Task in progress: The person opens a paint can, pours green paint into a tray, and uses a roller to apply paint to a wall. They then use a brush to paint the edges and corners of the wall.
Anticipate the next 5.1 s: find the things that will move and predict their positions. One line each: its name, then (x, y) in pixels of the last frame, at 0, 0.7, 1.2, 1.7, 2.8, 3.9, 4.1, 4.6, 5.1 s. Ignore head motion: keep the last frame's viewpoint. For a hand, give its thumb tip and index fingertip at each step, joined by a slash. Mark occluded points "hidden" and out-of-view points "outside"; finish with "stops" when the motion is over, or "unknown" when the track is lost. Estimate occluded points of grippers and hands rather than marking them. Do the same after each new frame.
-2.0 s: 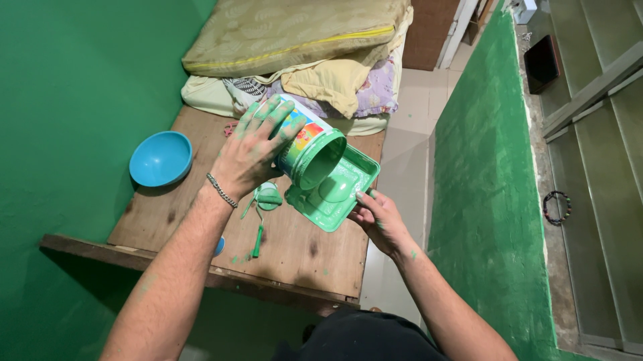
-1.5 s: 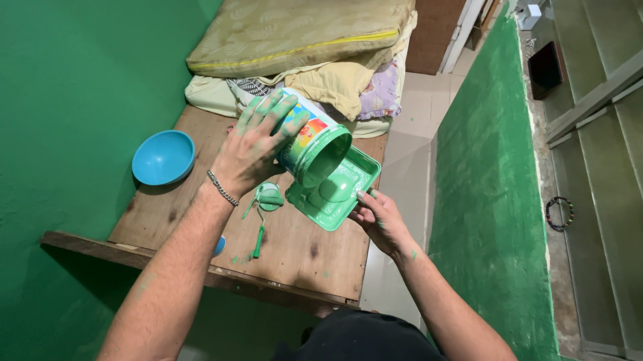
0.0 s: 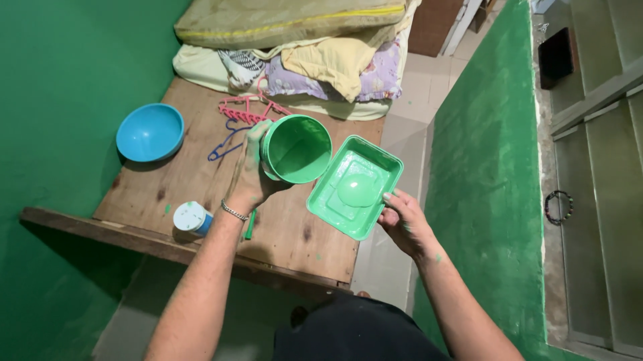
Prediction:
open can of green paint: (296, 150) (294, 198) (295, 262) (267, 273) stops
green plastic paint tray: (355, 188) (349, 210) (348, 251) (347, 267) (357, 287) outside outside outside outside
small green paint roller: (251, 219) (251, 219) (251, 219) (279, 251) (256, 254) (371, 331) outside outside outside
left hand: (296, 177)/(269, 126) (308, 223)/(285, 190) (295, 276)/(287, 253) (279, 287)/(278, 268) (253, 268)/(253, 276) (326, 338)/(333, 331) outside outside outside
right hand: (385, 194)/(371, 189) (372, 224)/(364, 219) (358, 265)/(355, 258) (355, 281)/(354, 274) (364, 304)/(363, 296) outside outside outside outside

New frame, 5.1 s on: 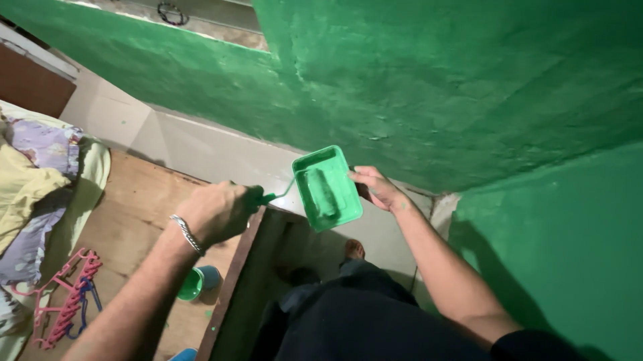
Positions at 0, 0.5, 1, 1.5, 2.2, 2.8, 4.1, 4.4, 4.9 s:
green plastic paint tray: (327, 189) (342, 193) (358, 212) (332, 240) (313, 272) (312, 250) (164, 94) (116, 61) (66, 33)
small green paint roller: (289, 188) (308, 191) (316, 215) (269, 254) (232, 314) (214, 295) (124, 114) (48, 60) (0, 14)
left hand: (259, 206)/(256, 200) (272, 192)/(274, 189) (275, 205)/(282, 202) (226, 232)/(241, 225) (185, 280)/(200, 266) (165, 285)/(177, 273) (91, 151)/(100, 148) outside outside
right hand: (350, 172)/(340, 175) (367, 176)/(361, 182) (390, 203)/(378, 203) (362, 231)/(355, 234) (351, 268)/(337, 266) (345, 240)/(333, 240) (191, 74)/(183, 81) (137, 36)/(128, 47) (83, 14)/(76, 21)

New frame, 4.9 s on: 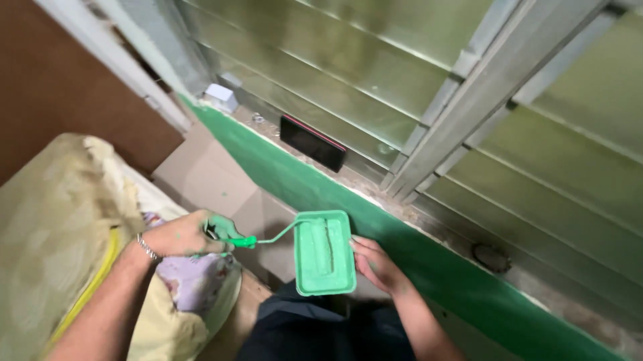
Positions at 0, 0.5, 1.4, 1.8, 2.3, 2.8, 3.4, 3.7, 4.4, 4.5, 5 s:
green plastic paint tray: (325, 253) (326, 248) (302, 243) (296, 238) (291, 241) (298, 231) (300, 240) (300, 242) (287, 230) (289, 231) (295, 235)
small green paint roller: (278, 237) (282, 217) (269, 230) (246, 203) (243, 191) (253, 189) (261, 192) (260, 187) (245, 160) (250, 173) (259, 192)
left hand: (225, 250)/(236, 247) (238, 222)/(244, 223) (247, 250)/(252, 244) (241, 229)/(242, 223) (240, 215)/(241, 212) (244, 213)/(245, 208) (252, 213)/(254, 212) (253, 209)/(254, 207) (241, 186)/(239, 180) (245, 197)/(242, 190) (252, 213)/(253, 210)
right hand: (350, 239)/(334, 236) (356, 256)/(341, 256) (315, 262)/(312, 253) (305, 255)/(304, 245) (302, 256)/(300, 247) (310, 248)/(304, 244) (309, 253)/(307, 247) (310, 256)/(307, 250) (298, 243)/(296, 236) (300, 244)/(297, 237) (305, 248)/(303, 243)

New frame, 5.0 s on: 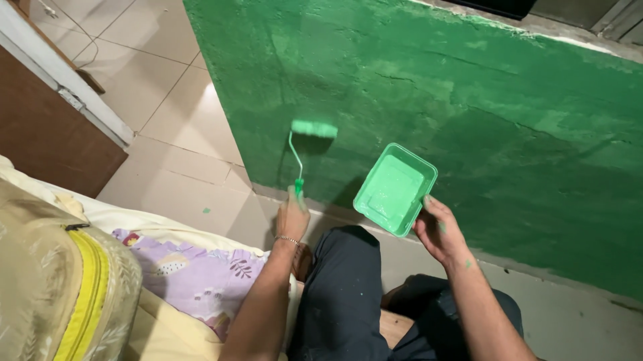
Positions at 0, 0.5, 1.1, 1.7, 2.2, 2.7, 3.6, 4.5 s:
green plastic paint tray: (396, 190) (384, 180) (376, 184) (378, 181) (378, 180) (377, 175) (367, 172) (364, 171)
small green paint roller: (298, 160) (258, 64) (269, 172) (282, 155) (277, 129) (277, 128) (258, 52) (257, 111)
left hand: (301, 194)/(297, 191) (270, 111)/(262, 107) (268, 195)/(262, 198) (274, 177)/(274, 186) (273, 151)/(281, 173) (275, 151)/(287, 160) (254, 91)/(261, 111) (256, 138)/(268, 158)
right hand: (426, 197)/(413, 195) (416, 186)/(402, 186) (408, 187)/(397, 189) (410, 187)/(397, 188) (410, 186)/(397, 184) (411, 179)/(398, 180) (400, 176)/(388, 178) (393, 173)/(383, 175)

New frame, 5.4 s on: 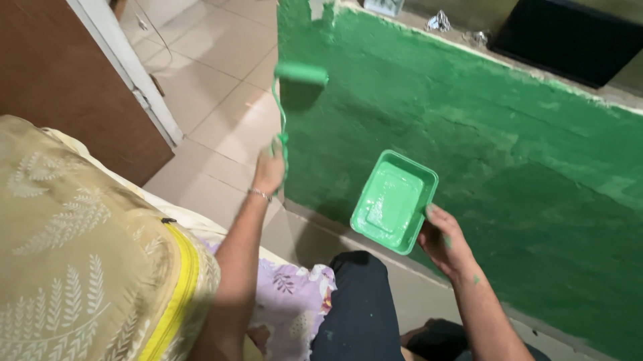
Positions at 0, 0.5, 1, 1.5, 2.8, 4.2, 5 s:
green plastic paint tray: (394, 202) (387, 198) (386, 198) (391, 199) (386, 209) (377, 205) (405, 214)
small green paint roller: (282, 114) (283, 123) (284, 97) (275, 76) (285, 138) (273, 155) (301, 123)
left hand: (276, 136)/(286, 154) (276, 145)/(282, 155) (276, 118)/(281, 136) (265, 104)/(267, 128) (278, 162)/(280, 167) (265, 173)/(269, 182) (293, 150)/(298, 167)
right hand: (428, 207)/(415, 208) (422, 202)/(409, 204) (421, 202)/(410, 205) (425, 205)/(413, 209) (416, 213)/(405, 213) (408, 209)/(397, 211) (437, 224)/(427, 226)

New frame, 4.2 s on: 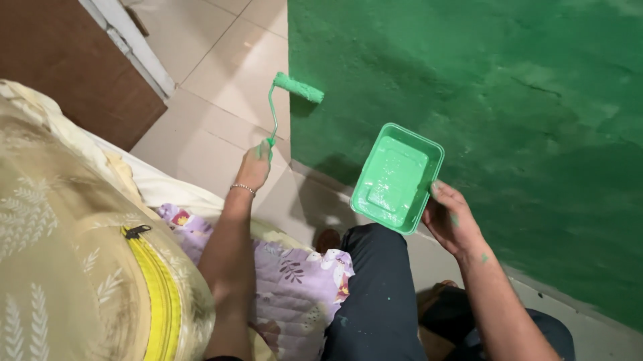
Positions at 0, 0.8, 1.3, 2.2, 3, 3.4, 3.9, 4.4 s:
green plastic paint tray: (397, 178) (429, 190) (468, 225) (539, 304) (511, 290) (524, 288) (525, 287) (504, 294)
small green paint roller: (274, 117) (307, 78) (312, 151) (545, 290) (533, 287) (564, 268) (549, 276) (532, 301)
left hand: (266, 139)/(271, 149) (298, 112)/(304, 132) (304, 171)/(302, 188) (502, 291)/(478, 274) (493, 279)/(477, 265) (514, 273)/(495, 259) (496, 286)/(481, 273) (499, 303)/(471, 291)
right hand: (433, 185)/(419, 186) (467, 203)/(454, 204) (507, 243)/(490, 237) (583, 322)/(561, 302) (554, 299)/(531, 287) (568, 299)/(541, 285) (573, 298)/(545, 283) (550, 291)/(523, 284)

